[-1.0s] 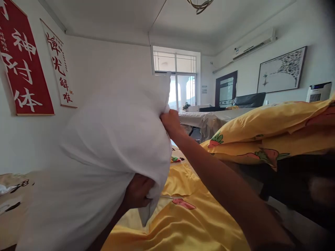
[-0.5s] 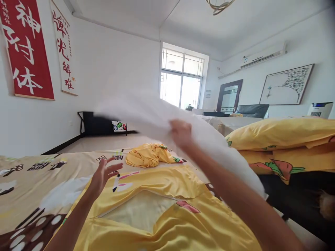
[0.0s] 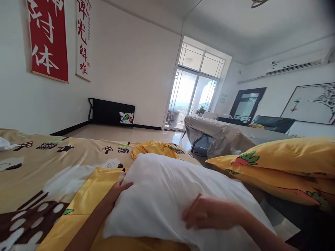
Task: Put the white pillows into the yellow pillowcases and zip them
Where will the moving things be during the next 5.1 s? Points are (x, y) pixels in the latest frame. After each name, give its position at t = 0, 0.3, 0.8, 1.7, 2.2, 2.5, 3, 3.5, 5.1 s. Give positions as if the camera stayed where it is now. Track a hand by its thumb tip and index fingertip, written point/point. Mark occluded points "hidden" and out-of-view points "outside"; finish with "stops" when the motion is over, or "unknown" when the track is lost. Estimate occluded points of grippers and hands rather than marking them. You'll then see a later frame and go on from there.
white pillow: (181, 195) (177, 204) (182, 187) (172, 183) (191, 183) (207, 193) (210, 189) (196, 162) (181, 169)
left hand: (133, 181)/(135, 180) (132, 196)/(136, 188) (141, 192)/(144, 187) (132, 188)/(133, 176) (133, 196)/(139, 191) (128, 197)/(129, 200) (125, 199)/(127, 203) (143, 199)/(137, 166) (138, 195)/(143, 181)
right hand: (187, 196)/(180, 198) (166, 155)/(169, 152) (169, 131)/(174, 137) (145, 189)/(148, 175) (152, 230)/(149, 219) (147, 246)/(141, 232) (145, 242)/(135, 226) (164, 167)/(154, 167) (156, 180)/(155, 176)

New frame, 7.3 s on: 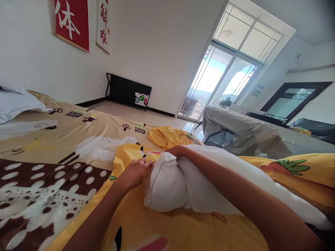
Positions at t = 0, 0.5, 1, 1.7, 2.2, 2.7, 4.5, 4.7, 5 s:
white pillow: hidden (231, 185) (237, 196) (244, 201) (239, 206) (225, 197) hidden (224, 202) (214, 207)
yellow pillowcase with rabbit print: (149, 220) (157, 226) (169, 237) outside (165, 244) (168, 222) (145, 187) (144, 205) (144, 211)

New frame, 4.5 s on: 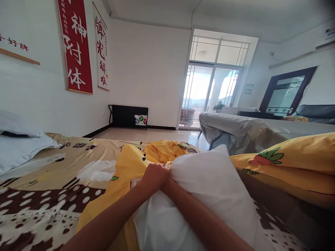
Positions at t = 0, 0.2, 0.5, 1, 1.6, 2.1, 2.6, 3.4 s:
white pillow: hidden (198, 200) (192, 207) (198, 188) (195, 182) (191, 187) (192, 189) (188, 184)
yellow pillowcase with rabbit print: (121, 192) (121, 208) (123, 216) (140, 184) (142, 185) (139, 180) (139, 183) (140, 188)
left hand: (162, 171)/(164, 170) (140, 176)/(145, 171) (133, 178)/(135, 175) (132, 154)/(133, 150) (134, 179)/(135, 182) (124, 168)/(124, 165) (120, 168)/(119, 167) (122, 165)/(122, 163)

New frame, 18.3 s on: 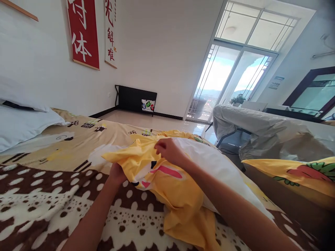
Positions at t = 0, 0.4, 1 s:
white pillow: (215, 171) (217, 178) (215, 180)
left hand: (127, 154)/(133, 150) (134, 172)/(132, 175) (133, 155)/(136, 161)
right hand: (160, 148)/(160, 151) (138, 160)/(145, 164) (131, 160)/(133, 165)

